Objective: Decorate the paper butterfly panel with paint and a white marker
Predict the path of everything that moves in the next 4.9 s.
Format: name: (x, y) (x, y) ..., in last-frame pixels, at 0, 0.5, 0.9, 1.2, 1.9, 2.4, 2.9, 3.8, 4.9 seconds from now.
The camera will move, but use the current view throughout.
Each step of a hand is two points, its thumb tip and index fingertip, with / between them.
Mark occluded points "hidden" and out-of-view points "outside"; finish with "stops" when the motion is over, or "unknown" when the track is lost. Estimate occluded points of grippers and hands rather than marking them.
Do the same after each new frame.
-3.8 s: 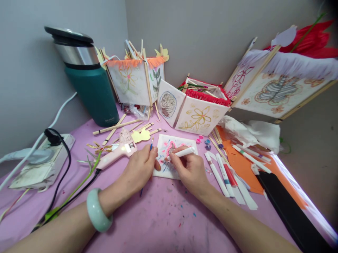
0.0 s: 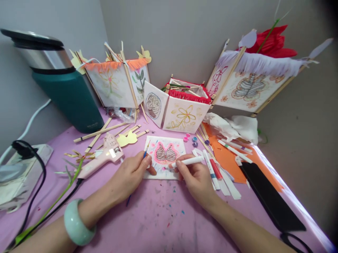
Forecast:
white marker with peach band: (187, 162) (185, 163) (185, 162) (187, 160) (184, 164) (183, 163) (205, 157) (192, 161) (202, 155)
right hand: (178, 162)/(176, 164) (176, 163)/(174, 167) (176, 163)/(174, 167) (178, 162)/(176, 164) (174, 165)/(173, 167) (173, 165)/(172, 168) (194, 156)/(194, 160) (184, 161)/(184, 166) (194, 155)/(195, 159)

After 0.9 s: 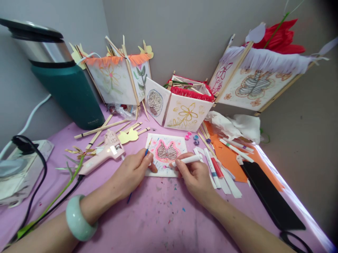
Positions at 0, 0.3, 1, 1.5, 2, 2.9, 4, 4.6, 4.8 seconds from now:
white marker with peach band: (187, 160) (189, 158) (186, 162) (185, 161) (207, 155) (193, 160) (204, 153) (209, 152) (204, 152)
right hand: (178, 161)/(176, 165) (180, 160)/(178, 162) (176, 163)/(175, 165) (175, 162)/(174, 166) (196, 154)/(196, 158) (185, 159)/(185, 164) (196, 153)/(197, 158) (197, 151)/(198, 155) (195, 150)/(196, 154)

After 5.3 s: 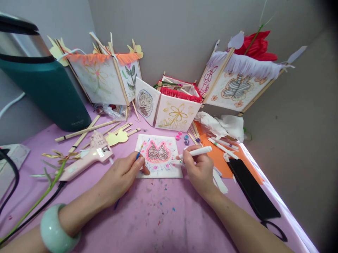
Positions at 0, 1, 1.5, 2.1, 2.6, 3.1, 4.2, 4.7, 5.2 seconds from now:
white marker with peach band: (195, 153) (182, 159) (186, 157) (173, 161) (176, 161) hidden (215, 218) (223, 212) (214, 175)
thin blue paintbrush: (129, 175) (129, 175) (129, 175) (129, 175) (129, 174) (124, 174) (150, 192) (159, 176) (165, 178)
left hand: (144, 158)/(147, 171) (145, 158)/(147, 171) (144, 158)/(147, 171) (145, 157)/(147, 171) (145, 156)/(146, 170) (150, 155)/(147, 164) (173, 177)/(164, 189) (178, 173)/(170, 180) (171, 169)/(173, 183)
right hand: (185, 152)/(185, 155) (175, 158)/(175, 163) (176, 158)/(176, 162) (166, 163)/(165, 164) (169, 160)/(168, 163) (185, 199)/(179, 194) (181, 215)/(173, 216) (186, 203)/(177, 204) (211, 167)/(197, 160)

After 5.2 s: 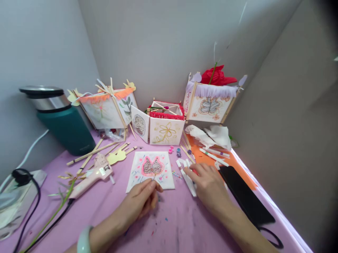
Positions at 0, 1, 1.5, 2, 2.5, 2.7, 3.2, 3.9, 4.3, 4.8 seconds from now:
paper butterfly panel: (151, 170) (151, 170) (151, 170) (151, 170) (150, 169) (152, 168) (156, 167) (158, 165) stops
thin blue paintbrush: (154, 188) (163, 191) (184, 166) (195, 166) stops
left hand: (158, 180)/(162, 193) (161, 190)/(163, 196) (138, 168)/(137, 168) (136, 169)/(134, 166) (134, 169)/(133, 164) (134, 167)/(132, 159) (132, 165)/(137, 160) (137, 165)/(142, 163) stops
right hand: (197, 176)/(184, 171) (159, 203)/(163, 214) (185, 174)/(190, 180) (201, 165)/(203, 168) (174, 183)/(171, 178) (174, 181)/(173, 175) (178, 182)/(174, 182) (180, 181)/(177, 177) stops

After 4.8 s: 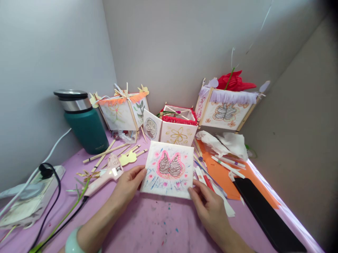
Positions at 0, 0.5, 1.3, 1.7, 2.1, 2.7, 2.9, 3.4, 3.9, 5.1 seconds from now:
paper butterfly panel: (169, 169) (171, 169) (170, 169) (170, 170) (169, 170) (168, 173) (168, 174) (171, 171) (169, 174) (151, 129)
left hand: (150, 169)/(154, 168) (152, 177)/(157, 166) (154, 180)/(154, 162) (151, 171)/(154, 164) (150, 170)/(153, 167) (155, 181)/(158, 166) (156, 185)/(158, 166) (156, 184)/(157, 169) (156, 181)/(155, 171) (153, 187)/(157, 177)
right hand: (191, 190)/(190, 183) (192, 190)/(191, 183) (190, 191)/(189, 185) (193, 191)/(190, 185) (191, 191)/(190, 185) (192, 191)/(190, 186) (192, 191)/(190, 186) (193, 187)/(193, 183) (191, 189)/(191, 185) (156, 139)/(156, 139)

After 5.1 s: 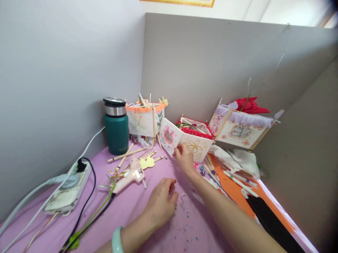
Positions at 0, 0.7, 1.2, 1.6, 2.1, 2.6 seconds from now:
bunch of white markers with colored bands: (224, 192) (224, 192) (224, 192) (225, 190) (224, 193) (227, 201)
left hand: (175, 192)/(177, 184) (180, 192)/(181, 192) (188, 194)/(187, 195) stops
right hand: (176, 148)/(175, 147) (237, 195)/(231, 191) (240, 198)/(233, 193) (217, 201)/(221, 197) (228, 209)/(219, 191) (235, 222)/(226, 205)

